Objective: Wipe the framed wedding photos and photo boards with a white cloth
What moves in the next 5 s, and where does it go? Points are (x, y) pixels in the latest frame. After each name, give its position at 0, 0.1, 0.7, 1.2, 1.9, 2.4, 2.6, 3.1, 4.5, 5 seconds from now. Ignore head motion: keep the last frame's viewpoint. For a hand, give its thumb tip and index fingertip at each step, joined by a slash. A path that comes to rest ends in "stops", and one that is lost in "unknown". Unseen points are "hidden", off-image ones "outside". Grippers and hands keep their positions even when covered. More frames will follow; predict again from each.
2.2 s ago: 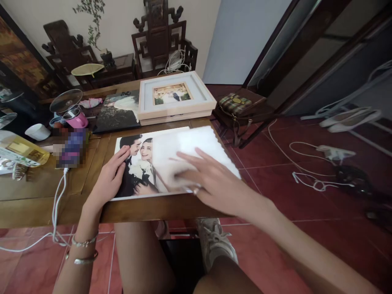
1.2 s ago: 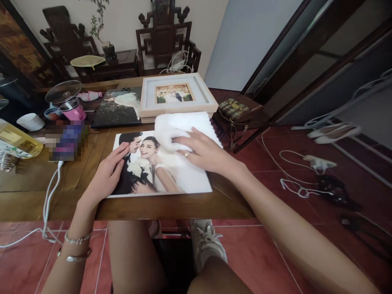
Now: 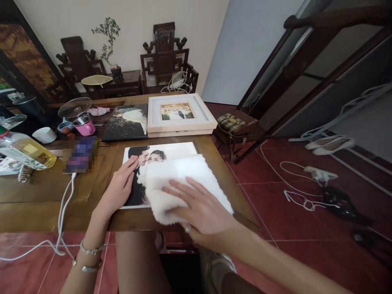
white folded cloth: (185, 186) (186, 153) (192, 198) (186, 150) (177, 150) (180, 196) (173, 184) (177, 165) (187, 150) (197, 200)
right hand: (187, 220)/(167, 215) (184, 183)/(166, 178) (196, 232)/(180, 234) (183, 169)/(168, 163) (172, 169)/(159, 164) (170, 227)/(160, 223) (170, 219)/(154, 212) (170, 190)/(155, 182) (187, 165)/(171, 162) (203, 233)/(192, 240)

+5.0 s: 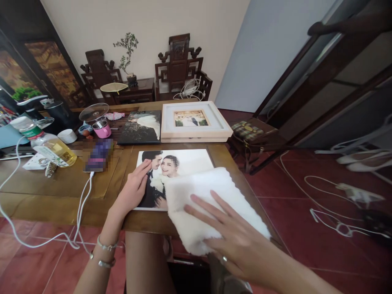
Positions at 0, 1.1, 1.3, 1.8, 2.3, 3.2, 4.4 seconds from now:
white folded cloth: (211, 207) (192, 169) (189, 153) (189, 201) (189, 160) (183, 157) (185, 199)
right hand: (218, 243)/(205, 249) (189, 194)/(173, 189) (183, 170)/(171, 165) (189, 234)/(177, 237) (182, 179)/(169, 173) (176, 179)/(161, 171) (184, 236)/(168, 233)

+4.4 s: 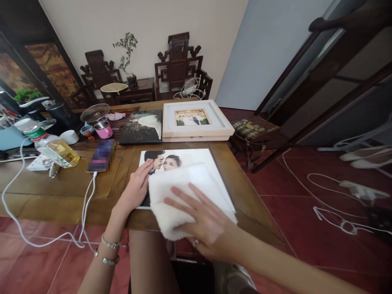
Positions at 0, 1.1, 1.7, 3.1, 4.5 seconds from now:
white folded cloth: (188, 198) (204, 168) (172, 150) (208, 152) (221, 208)
left hand: (150, 174)/(157, 163) (151, 175)/(158, 163) (151, 175)/(158, 165) (155, 175)/(160, 165) (158, 180)/(160, 167)
right hand: (188, 234)/(172, 232) (200, 181)/(189, 182) (165, 160)/(160, 160) (197, 162)/(190, 160) (224, 240)/(216, 248)

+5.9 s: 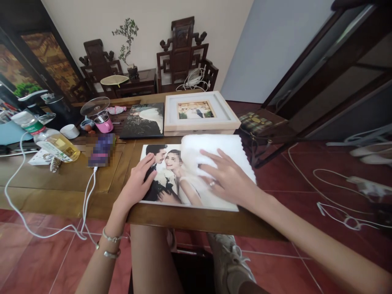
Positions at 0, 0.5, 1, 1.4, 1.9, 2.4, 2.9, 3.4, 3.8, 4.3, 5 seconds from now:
white folded cloth: (216, 158) (213, 185) (211, 157) (213, 190) (213, 165) (203, 163) (215, 175) (203, 160) (208, 151) (200, 171) (198, 199)
right hand: (205, 174)/(197, 171) (210, 212)/(197, 212) (202, 173)/(194, 172) (211, 221)/(198, 223) (202, 184)/(190, 180) (200, 182)/(184, 179) (204, 197)/(189, 192) (198, 181)/(186, 179) (197, 167)/(189, 163) (196, 196)/(181, 192) (183, 225)/(174, 223)

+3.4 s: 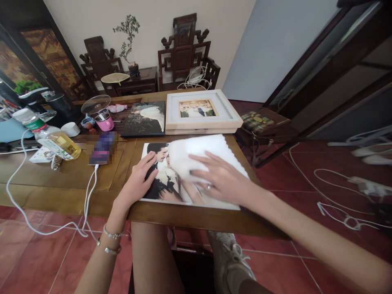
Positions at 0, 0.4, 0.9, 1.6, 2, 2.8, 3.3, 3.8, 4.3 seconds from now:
white folded cloth: (205, 158) (210, 150) (202, 169) (199, 197) (197, 144) (193, 155) (193, 172) (195, 153) (189, 191)
right hand: (199, 180)/(188, 177) (199, 166)/(190, 161) (198, 194)/(182, 190) (184, 222)/(176, 221) (186, 159)/(177, 154) (186, 174)/(173, 169) (182, 198)/(167, 190) (181, 169)/(170, 162) (184, 226)/(170, 224)

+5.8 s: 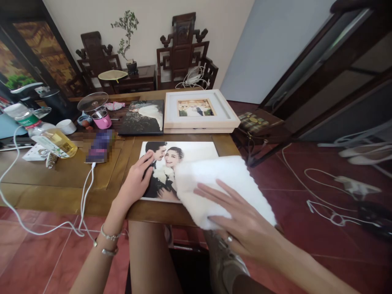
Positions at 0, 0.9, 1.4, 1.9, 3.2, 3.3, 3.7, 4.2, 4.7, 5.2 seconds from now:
white folded cloth: (220, 191) (226, 204) (212, 144) (216, 202) (206, 150) (207, 144) (214, 182) (209, 146) (213, 187) (200, 150)
right hand: (219, 220)/(207, 225) (225, 234)/(223, 247) (199, 156)/(195, 154) (209, 232)/(203, 239) (197, 166)/(189, 164) (196, 155)/(190, 153) (211, 209)/(200, 210) (199, 156)/(194, 156) (207, 215)/(193, 216) (193, 163)/(182, 162)

